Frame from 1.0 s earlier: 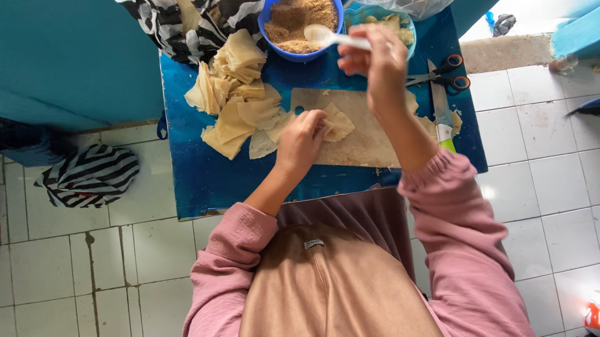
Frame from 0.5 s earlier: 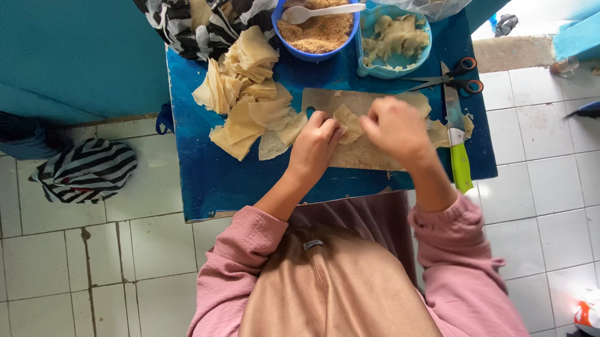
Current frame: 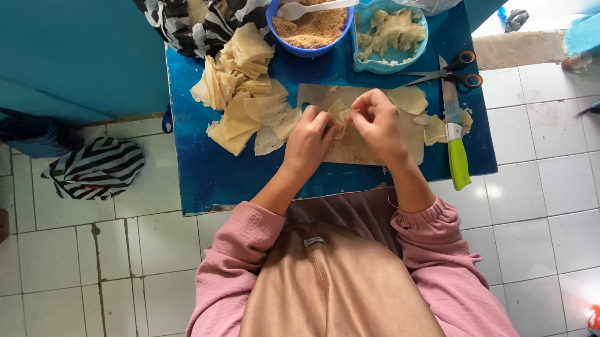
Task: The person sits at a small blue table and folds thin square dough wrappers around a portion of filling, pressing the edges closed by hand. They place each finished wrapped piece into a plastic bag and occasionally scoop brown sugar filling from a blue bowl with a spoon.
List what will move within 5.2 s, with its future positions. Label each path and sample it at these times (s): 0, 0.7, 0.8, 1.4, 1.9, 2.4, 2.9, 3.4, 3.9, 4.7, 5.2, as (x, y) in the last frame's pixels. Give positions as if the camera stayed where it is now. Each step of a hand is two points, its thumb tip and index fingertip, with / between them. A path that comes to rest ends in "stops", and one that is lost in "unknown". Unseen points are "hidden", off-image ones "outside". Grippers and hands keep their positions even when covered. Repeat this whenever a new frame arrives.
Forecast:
dough wrapper with filling: (339, 118) (339, 118) (337, 117) (336, 113) (334, 114) (330, 110) (329, 110) (330, 115) (334, 120) (340, 110) (344, 104)
left hand: (338, 127)/(331, 121) (334, 129)/(330, 119) (334, 128)/(331, 122) (333, 128)/(333, 123) (328, 132)/(331, 125) (329, 120)/(326, 116) (328, 117)/(323, 115) (328, 127)/(329, 113) (325, 135)/(329, 123) (331, 119)/(339, 84) (304, 83)/(301, 61)
right hand: (353, 112)/(355, 107) (351, 131)/(349, 120) (346, 127)/(347, 121) (345, 134)/(345, 127) (348, 136)/(343, 126) (338, 118)/(340, 115) (336, 114)/(339, 109) (337, 125)/(336, 118) (342, 131)/(343, 127) (347, 116)/(346, 108) (351, 106)/(357, 104)

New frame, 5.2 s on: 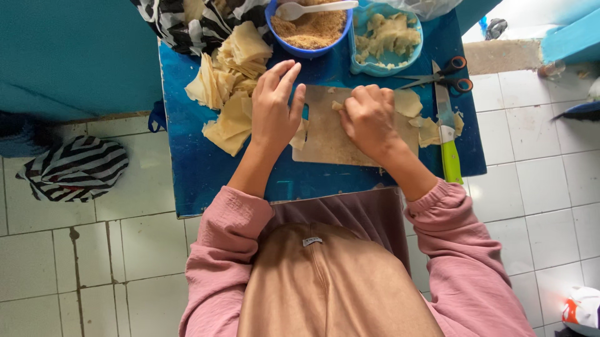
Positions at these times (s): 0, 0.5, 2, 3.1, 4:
small stack of dough wrappers: hidden hidden (276, 66) (291, 80) (289, 79)
left hand: (300, 85)/(297, 63) (257, 54)/(253, 50) (235, 40)/(287, 29) (286, 58)/(298, 51) (297, 67)/(298, 65)

